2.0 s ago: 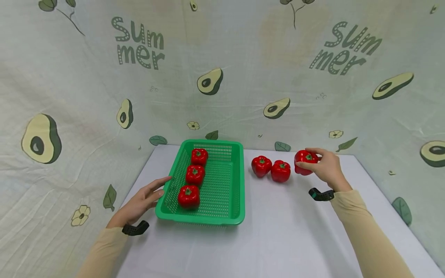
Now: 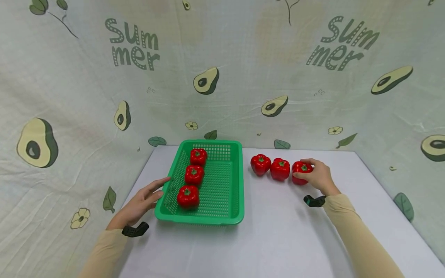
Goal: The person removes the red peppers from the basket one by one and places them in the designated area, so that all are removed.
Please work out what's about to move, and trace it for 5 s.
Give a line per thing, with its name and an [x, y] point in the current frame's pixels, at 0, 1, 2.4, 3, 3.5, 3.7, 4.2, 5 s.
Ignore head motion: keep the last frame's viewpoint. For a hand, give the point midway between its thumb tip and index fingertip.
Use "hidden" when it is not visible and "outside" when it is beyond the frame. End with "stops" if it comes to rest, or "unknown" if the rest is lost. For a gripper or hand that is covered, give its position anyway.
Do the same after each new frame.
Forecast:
right hand: [303, 168] [302, 168] [286, 153] [259, 152] [234, 160] [226, 164] [207, 169] [191, 179]

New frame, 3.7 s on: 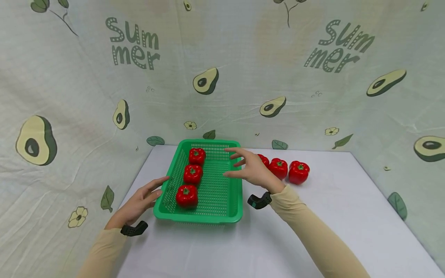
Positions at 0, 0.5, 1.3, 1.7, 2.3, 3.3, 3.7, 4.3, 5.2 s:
red bell pepper: [186, 196] [186, 196] [186, 196] [186, 196] [186, 196] [186, 197] [185, 197] [186, 197] [192, 184]
right hand: [225, 163] [206, 168] [190, 178] [188, 183] [184, 192] [183, 197] [182, 197] [182, 196] [190, 182]

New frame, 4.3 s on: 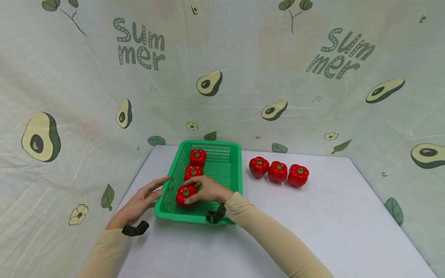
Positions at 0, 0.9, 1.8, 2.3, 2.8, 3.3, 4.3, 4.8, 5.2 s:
red bell pepper: [186, 197] [193, 184] [208, 168] [219, 164] [233, 162] [247, 163] [260, 179] [259, 185] [258, 186]
right hand: [183, 196] [192, 182] [206, 165] [219, 161] [235, 159] [250, 159] [264, 175] [262, 182] [262, 183]

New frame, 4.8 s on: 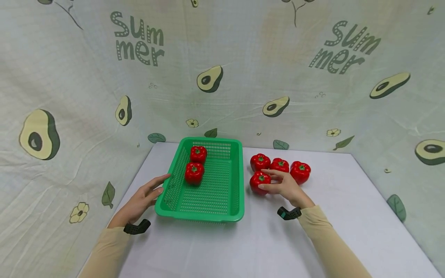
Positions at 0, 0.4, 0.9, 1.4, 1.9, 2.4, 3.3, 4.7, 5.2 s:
right hand: [264, 180] [263, 181] [263, 181] [263, 180] [263, 180] [267, 176] [261, 164] [215, 155] [203, 161]

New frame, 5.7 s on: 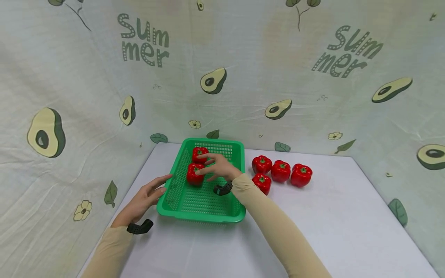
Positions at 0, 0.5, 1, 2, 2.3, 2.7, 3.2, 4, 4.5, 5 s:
red bell pepper: [195, 175] [196, 174] [195, 174] [200, 170] [201, 169] [203, 167] [204, 167] [214, 164] [230, 162] [243, 162]
right hand: [197, 166] [194, 168] [192, 170] [197, 165] [198, 164] [200, 162] [201, 162] [211, 159] [227, 157] [241, 158]

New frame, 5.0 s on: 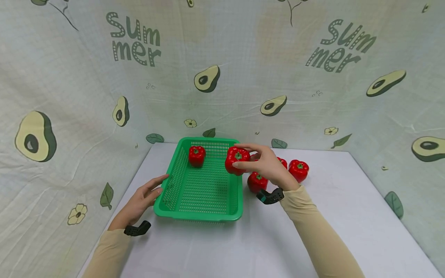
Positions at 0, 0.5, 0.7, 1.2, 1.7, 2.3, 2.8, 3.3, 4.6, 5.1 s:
red bell pepper: [238, 161] [252, 159] [258, 158] [274, 163] [281, 169] [283, 179] [281, 184] stops
right hand: [236, 156] [252, 154] [259, 153] [274, 157] [284, 164] [284, 174] [282, 180] [282, 181] [283, 181] [288, 178]

